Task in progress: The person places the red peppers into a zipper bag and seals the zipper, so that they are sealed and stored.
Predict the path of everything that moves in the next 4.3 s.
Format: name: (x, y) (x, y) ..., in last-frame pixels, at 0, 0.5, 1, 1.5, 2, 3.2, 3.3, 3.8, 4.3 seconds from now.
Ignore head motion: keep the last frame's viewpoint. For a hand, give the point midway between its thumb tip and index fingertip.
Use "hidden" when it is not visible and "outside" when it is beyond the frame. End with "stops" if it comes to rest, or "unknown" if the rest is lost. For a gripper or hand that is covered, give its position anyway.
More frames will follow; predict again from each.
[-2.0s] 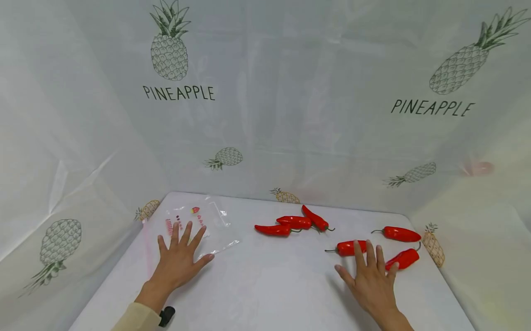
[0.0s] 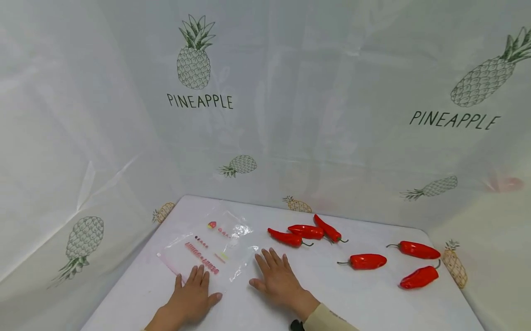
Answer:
clear zipper bag with pink print: (211, 247) (225, 277) (228, 282) (234, 281) (241, 290) (240, 289) stops
left hand: (213, 289) (257, 317) (230, 284) (222, 284) (240, 311) (255, 304) (266, 301) (293, 297) (284, 298)
right hand: (253, 274) (257, 284) (263, 300) (273, 313) (282, 286) (297, 276) (302, 276) (312, 279) (326, 271)

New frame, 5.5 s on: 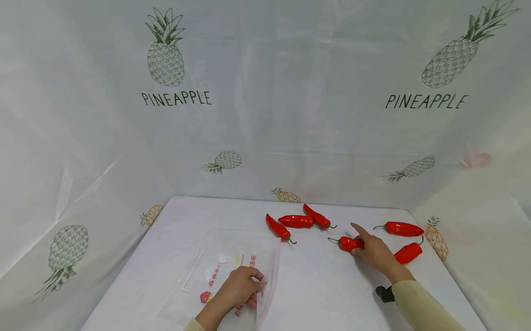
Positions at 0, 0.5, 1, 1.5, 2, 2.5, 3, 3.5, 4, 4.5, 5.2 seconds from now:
clear zipper bag with pink print: (225, 282) (223, 281) (223, 280) (222, 278) (222, 277) (224, 275) (226, 274) (230, 273) (235, 272) stops
red pepper: (354, 244) (355, 243) (354, 243) (352, 245) (347, 246) (331, 248) (301, 248) (275, 257) (276, 260) (276, 262) (272, 259)
left hand: (266, 290) (262, 288) (261, 279) (259, 276) (260, 272) (259, 267) (262, 266) (262, 261) (260, 251) stops
right hand: (356, 242) (358, 237) (358, 235) (358, 235) (354, 237) (337, 238) (306, 238) (278, 248) (278, 251) (276, 253) (270, 248)

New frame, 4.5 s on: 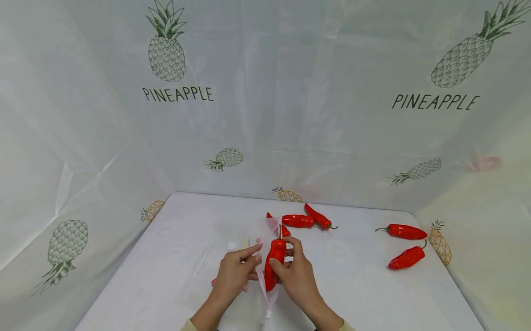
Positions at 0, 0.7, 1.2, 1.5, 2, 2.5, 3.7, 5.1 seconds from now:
red pepper: (275, 263) (270, 259) (269, 258) (265, 260) (262, 262) (237, 279) stops
left hand: (262, 254) (262, 252) (262, 250) (263, 250) (261, 249) (254, 245) stops
right hand: (276, 253) (269, 248) (270, 248) (265, 250) (262, 253) (263, 254) (329, 229) (426, 243)

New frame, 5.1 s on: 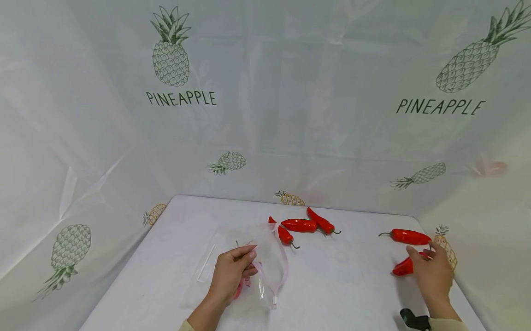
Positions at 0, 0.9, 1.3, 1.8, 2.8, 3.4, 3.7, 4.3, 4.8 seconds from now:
red pepper: (412, 264) (410, 264) (411, 264) (408, 261) (392, 251) (373, 247) (364, 246) (345, 247) (337, 248)
right hand: (431, 249) (432, 261) (428, 261) (427, 257) (408, 244) (386, 241) (375, 241) (356, 240) (346, 240)

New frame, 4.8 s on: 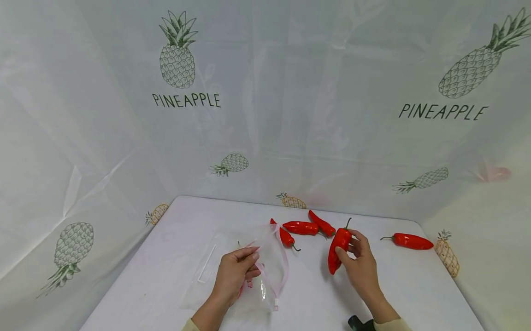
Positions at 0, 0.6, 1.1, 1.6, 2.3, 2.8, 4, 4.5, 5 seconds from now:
red pepper: (339, 250) (327, 253) (314, 254) (299, 257) (276, 263) (272, 266) (249, 275) (249, 275) hidden
right hand: (347, 243) (335, 245) (322, 246) (306, 248) (280, 257) (275, 259) (270, 260) (281, 257) (325, 240)

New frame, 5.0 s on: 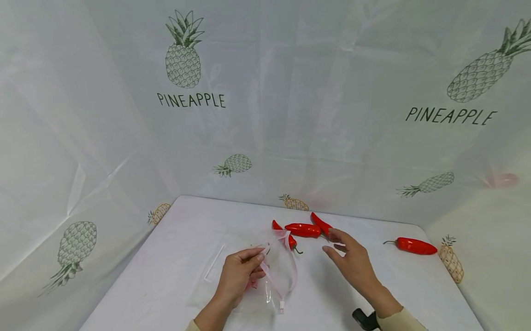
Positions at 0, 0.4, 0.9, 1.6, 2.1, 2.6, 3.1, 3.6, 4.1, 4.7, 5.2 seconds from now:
red pepper: (416, 246) (416, 246) (416, 246) (416, 246) (414, 244) (413, 246) (402, 245) (383, 242) (377, 237) (368, 237) (357, 242)
right hand: (329, 243) (366, 231) (401, 229) (410, 234) (413, 241) (415, 246) (406, 246) (386, 242) (382, 231) (375, 231) (366, 234)

